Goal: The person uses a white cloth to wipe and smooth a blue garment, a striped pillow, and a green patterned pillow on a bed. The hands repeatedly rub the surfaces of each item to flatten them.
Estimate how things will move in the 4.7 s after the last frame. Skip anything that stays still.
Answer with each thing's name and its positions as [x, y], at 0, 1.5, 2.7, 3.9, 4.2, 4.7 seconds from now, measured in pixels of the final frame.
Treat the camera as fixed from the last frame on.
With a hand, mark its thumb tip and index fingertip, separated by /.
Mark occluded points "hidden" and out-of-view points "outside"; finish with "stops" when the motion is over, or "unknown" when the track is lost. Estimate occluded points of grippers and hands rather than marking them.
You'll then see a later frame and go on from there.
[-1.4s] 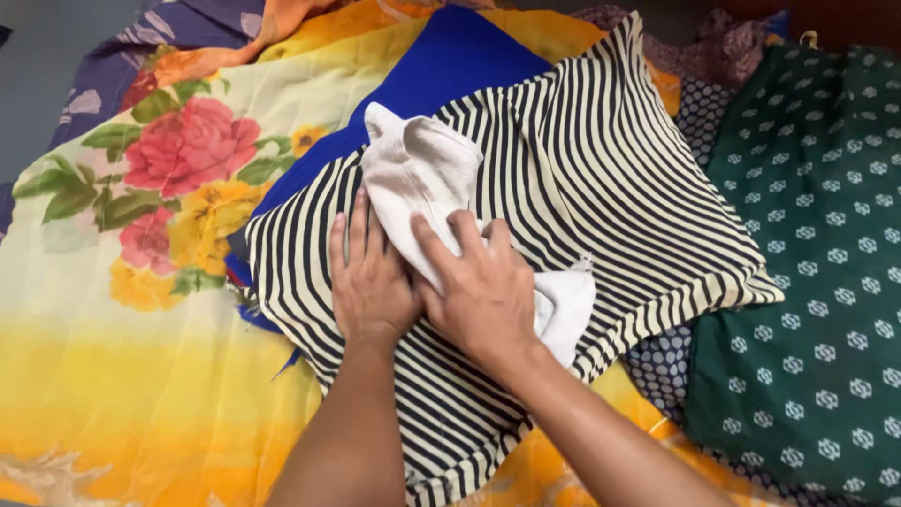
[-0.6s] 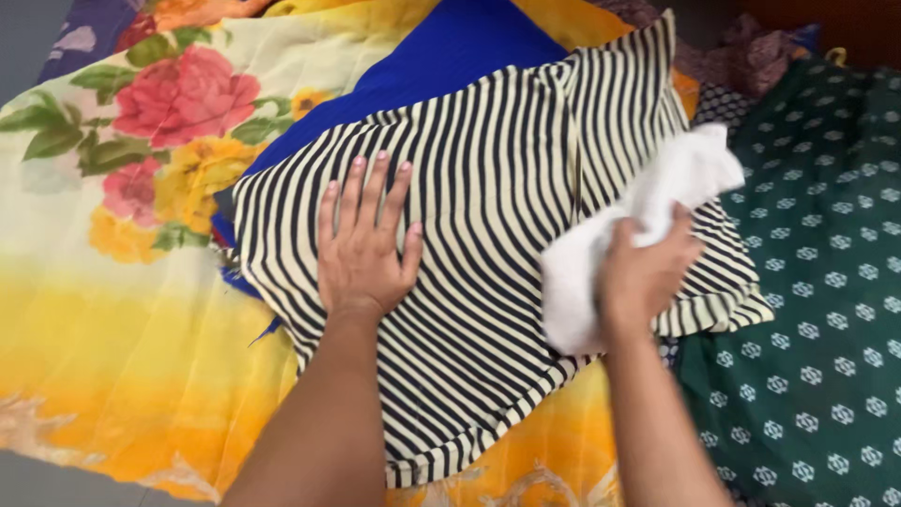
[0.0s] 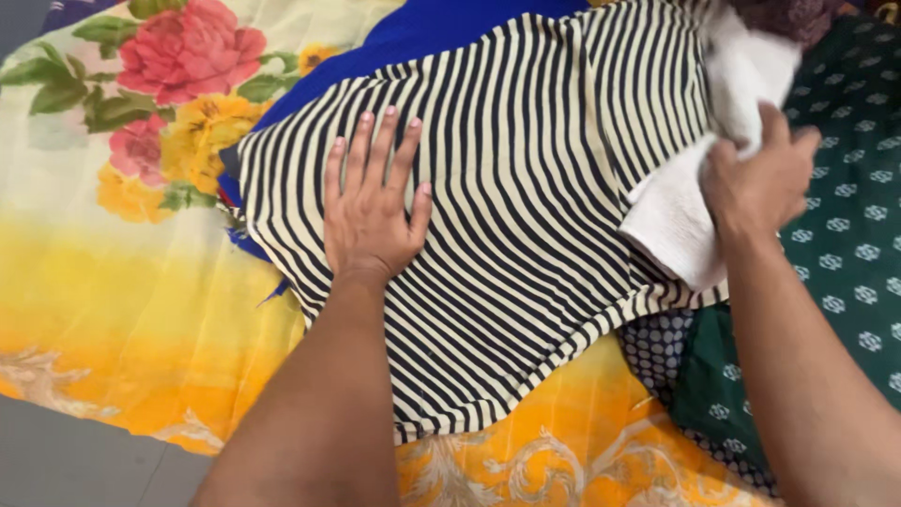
white cloth: [704, 176] [421, 197] [358, 243] [551, 217] [549, 198] [595, 234]
left hand: [421, 188]/[412, 119] [476, 195]/[438, 106] [368, 228]/[352, 181] [512, 135]/[574, 131] [507, 136]/[526, 132] [507, 153]/[507, 153]
right hand: [723, 151]/[758, 111] [541, 135]/[579, 87] [540, 138]/[576, 92] [517, 232]/[548, 162] [510, 218]/[516, 147] [525, 211]/[524, 151]

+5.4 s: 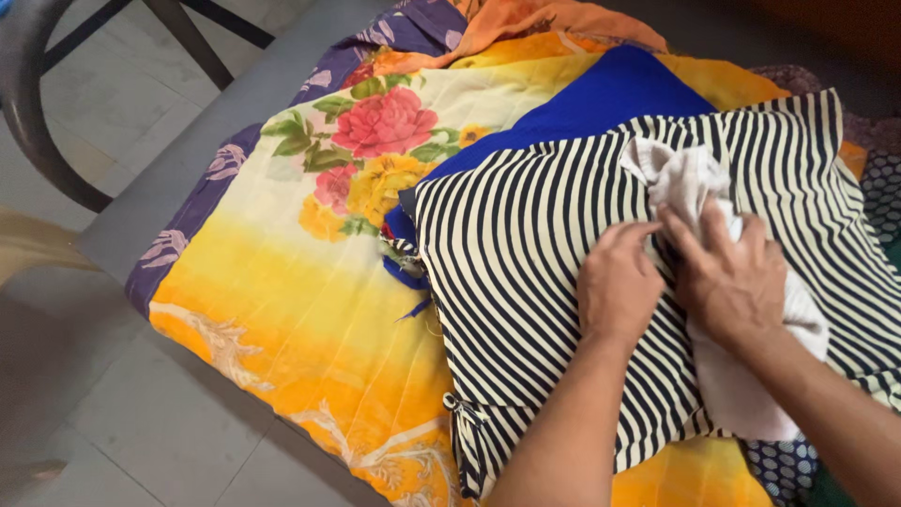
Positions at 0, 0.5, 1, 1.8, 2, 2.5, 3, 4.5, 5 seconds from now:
white cloth: [718, 268] [824, 281] [698, 263] [756, 193] [806, 215] [702, 308] [835, 391] outside outside
green patterned pillow: [876, 422] [876, 422] [876, 422] [876, 422] [876, 422] [876, 422] [876, 422] outside [899, 300]
left hand: [645, 247]/[657, 218] [654, 253]/[640, 196] [649, 270]/[636, 211] [641, 266]/[638, 205] [639, 261]/[635, 202] [638, 246]/[634, 189] [648, 245]/[636, 198] outside [753, 310]/[706, 218]
right hand: [684, 263]/[661, 209] [836, 247]/[862, 195] [676, 318]/[685, 261] [719, 171]/[723, 117] [801, 186]/[835, 142] [671, 352]/[695, 285] [833, 360]/[855, 325] outside outside

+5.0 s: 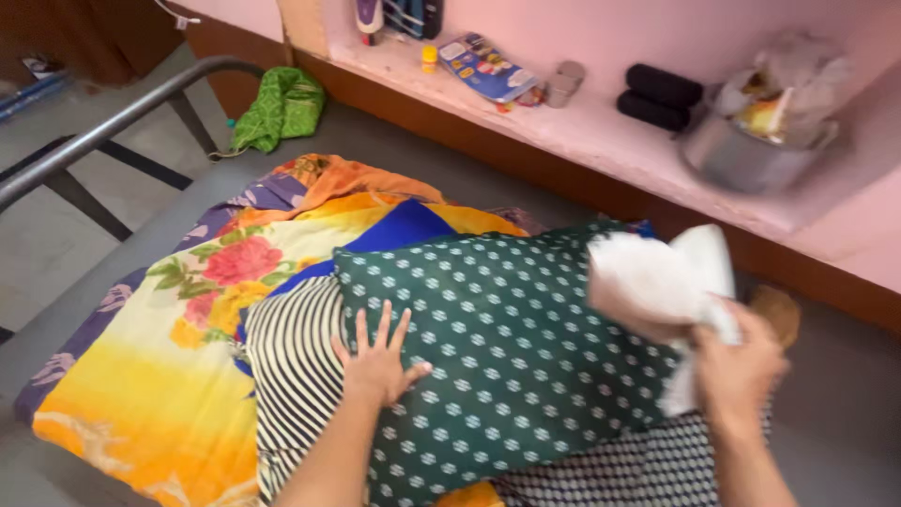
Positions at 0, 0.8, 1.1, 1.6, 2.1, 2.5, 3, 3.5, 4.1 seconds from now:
white cloth: [664, 289] [694, 417] stops
green patterned pillow: [500, 352] [437, 337] [452, 328] stops
left hand: [430, 369]/[405, 311] [317, 291]/[284, 287] [375, 272]/[352, 241] [371, 285]/[350, 252] [349, 329]/[328, 295] [347, 334]/[328, 300] [388, 297]/[367, 263] stops
right hand: [706, 329]/[719, 305] [576, 349]/[609, 331] [383, 283]/[408, 251] [383, 296]/[399, 265] [355, 330]/[362, 295] [355, 336]/[361, 303] [481, 279]/[493, 257] [405, 294]/[422, 261] [391, 286]/[410, 251]

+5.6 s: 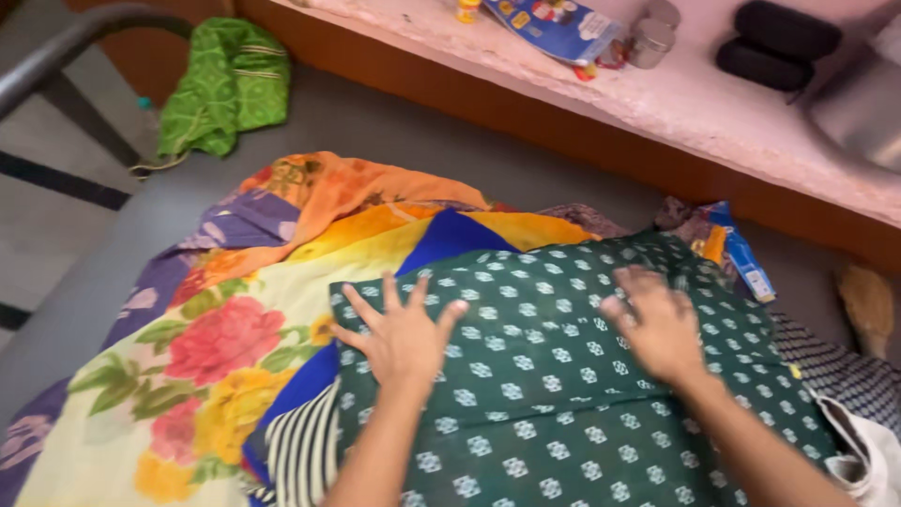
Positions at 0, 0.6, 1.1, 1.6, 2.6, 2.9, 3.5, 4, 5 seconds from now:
green patterned pillow: [563, 387] [563, 387] [563, 387] [579, 411] [558, 403] stops
left hand: [462, 308]/[425, 277] [439, 285]/[417, 275] outside/[602, 450] outside [538, 394]/[486, 332] [552, 372]/[537, 316] [526, 372]/[513, 320] stops
right hand: [611, 314]/[622, 282] [686, 328]/[707, 299] [647, 467]/[646, 407] outside/[613, 474] [589, 378]/[614, 323] [544, 357]/[553, 308] [565, 274]/[584, 249] [625, 266]/[634, 255] [565, 307]/[584, 276]

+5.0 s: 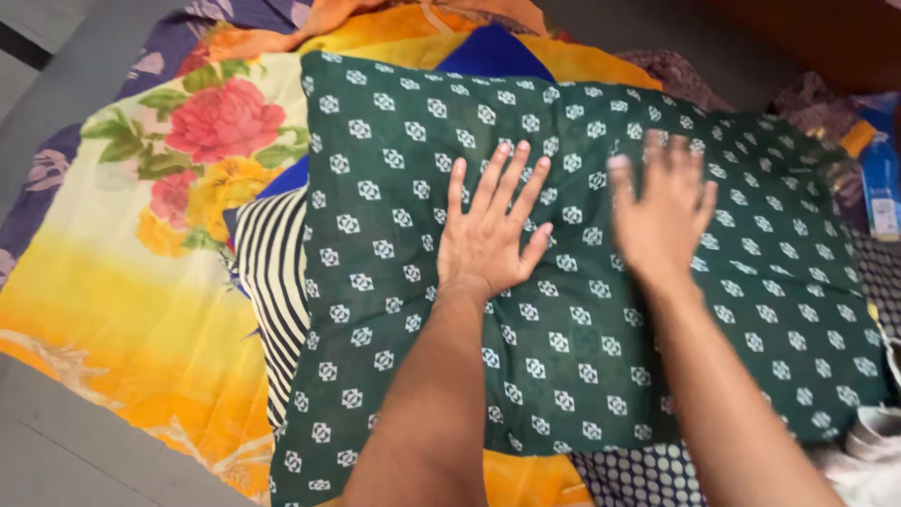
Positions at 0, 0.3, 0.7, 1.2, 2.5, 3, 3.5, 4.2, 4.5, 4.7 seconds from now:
left hand: [545, 227]/[543, 158] [543, 228]/[539, 163] [549, 227]/[546, 160] [555, 204]/[547, 136] [679, 242]/[681, 188] [692, 236]/[704, 177] [489, 126]/[450, 74] [482, 128]/[452, 85] [471, 128]/[449, 84] [473, 125]/[449, 83]
right hand: [620, 170]/[658, 139] [551, 145]/[581, 103] [570, 124]/[604, 94] [675, 137]/[708, 119] [675, 166]/[703, 141] [702, 213]/[731, 187] [658, 136]/[697, 127] [609, 99]/[655, 95] [500, 159]/[537, 113] [605, 155]/[659, 127]

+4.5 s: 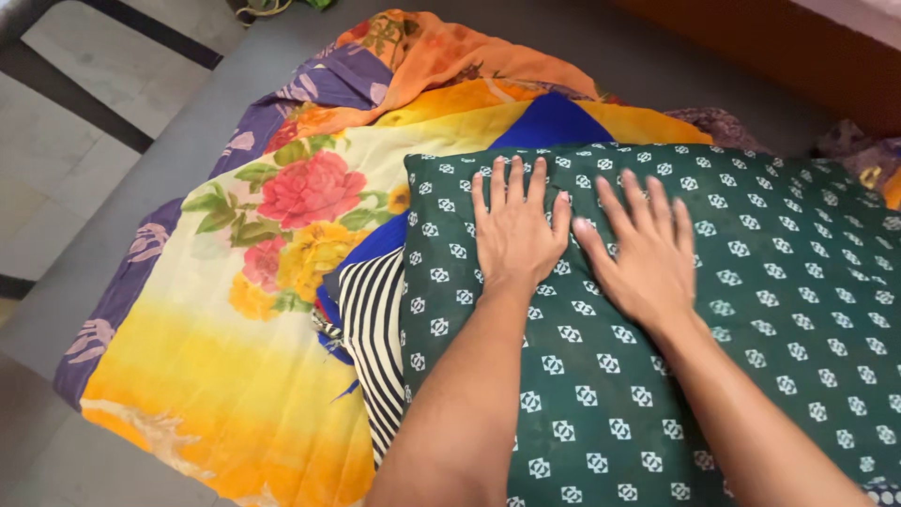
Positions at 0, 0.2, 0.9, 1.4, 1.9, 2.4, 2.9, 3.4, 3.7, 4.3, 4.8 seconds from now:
green patterned pillow: [648, 324] [648, 324] [648, 324] [673, 320] [780, 206] [722, 279] [625, 360] stops
left hand: [563, 197]/[538, 157] [564, 194]/[537, 156] [589, 254]/[566, 195] [644, 472]/[724, 410] [704, 189]/[762, 153] [742, 166]/[784, 139] [605, 286]/[571, 231] [597, 288]/[575, 228] [587, 301]/[572, 234] [591, 288]/[576, 227] [588, 283]/[575, 224]
right hand: [592, 225]/[620, 179] [693, 217]/[738, 188] [773, 390]/[843, 369] outside outside outside [627, 310]/[663, 265] [708, 222]/[741, 206] [549, 271]/[564, 222] [698, 280]/[746, 234] [618, 289]/[650, 228]

